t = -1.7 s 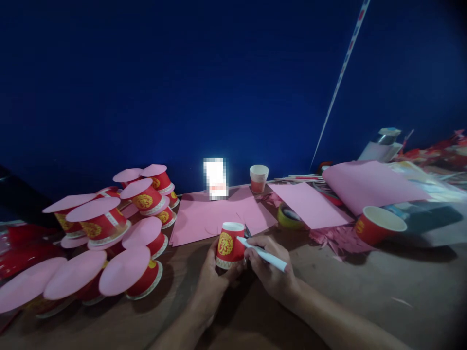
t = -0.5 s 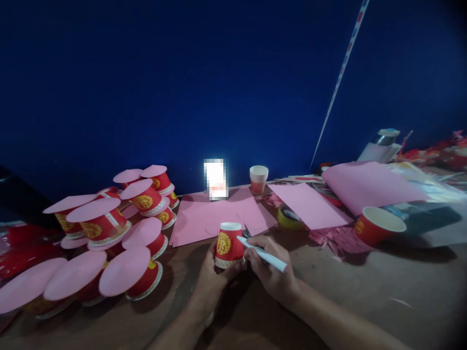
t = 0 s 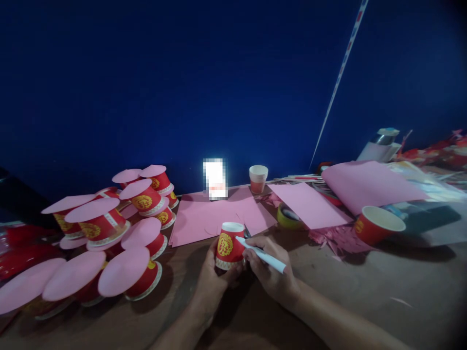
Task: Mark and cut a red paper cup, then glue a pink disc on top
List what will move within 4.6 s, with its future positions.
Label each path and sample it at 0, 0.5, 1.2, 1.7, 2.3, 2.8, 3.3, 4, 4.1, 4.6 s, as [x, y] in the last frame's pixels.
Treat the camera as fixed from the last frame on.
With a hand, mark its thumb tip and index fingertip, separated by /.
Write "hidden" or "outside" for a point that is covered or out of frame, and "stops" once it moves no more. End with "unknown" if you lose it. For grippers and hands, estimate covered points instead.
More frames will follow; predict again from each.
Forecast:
white marker pen: [262, 255] [261, 255] [262, 255] [262, 255] [261, 255] [263, 252] [262, 253] [268, 236] [267, 237] [256, 259]
left hand: [245, 263]/[225, 237] [244, 263]/[225, 237] [244, 263]/[225, 236] [245, 263]/[225, 237] [245, 263]/[225, 236] [246, 262]/[228, 236] [247, 262]/[227, 236] [237, 258]/[224, 236] stops
right hand: [251, 252]/[248, 246] [251, 252]/[247, 246] [251, 252]/[248, 247] [250, 253]/[248, 247] [251, 252]/[247, 248] [254, 248]/[250, 246] [253, 250]/[249, 246] [259, 233]/[258, 232] [257, 235]/[256, 233] [249, 260]/[241, 253]

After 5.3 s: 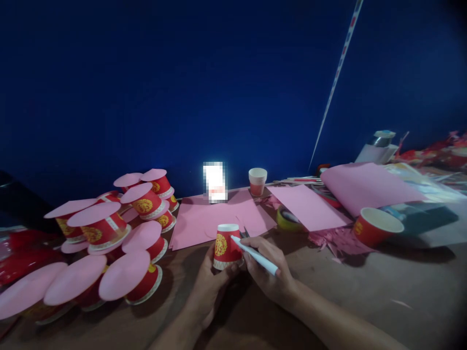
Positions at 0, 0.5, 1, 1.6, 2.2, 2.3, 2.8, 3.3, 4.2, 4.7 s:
white marker pen: [256, 256] [261, 252] [264, 231] [260, 237] [264, 242] [264, 247] [258, 257] [263, 256] [260, 251] [259, 251]
right hand: [250, 255]/[242, 247] [252, 251]/[248, 244] [262, 226]/[257, 235] [255, 236]/[250, 233] [258, 239]/[252, 239] [254, 244]/[251, 247] [249, 256]/[245, 253] [252, 253]/[247, 250] [252, 250]/[247, 244] [251, 251]/[246, 244]

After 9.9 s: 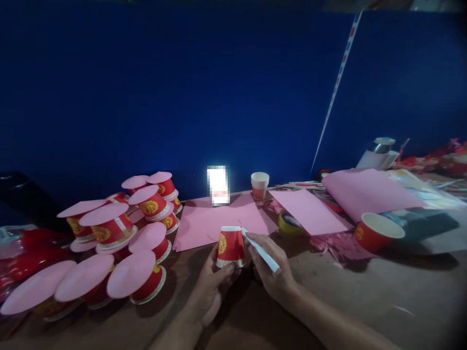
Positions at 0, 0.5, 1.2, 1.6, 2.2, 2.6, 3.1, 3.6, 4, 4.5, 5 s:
white marker pen: [261, 252] [261, 252] [261, 250] [261, 250] [259, 249] [259, 250] [263, 260] [258, 266] stops
right hand: [254, 250]/[247, 238] [254, 248]/[247, 236] [254, 250]/[247, 236] [254, 250]/[248, 233] [252, 250]/[247, 229] [252, 251]/[248, 230] [255, 260]/[245, 245] [249, 263]/[244, 256] [251, 257]/[244, 251] stops

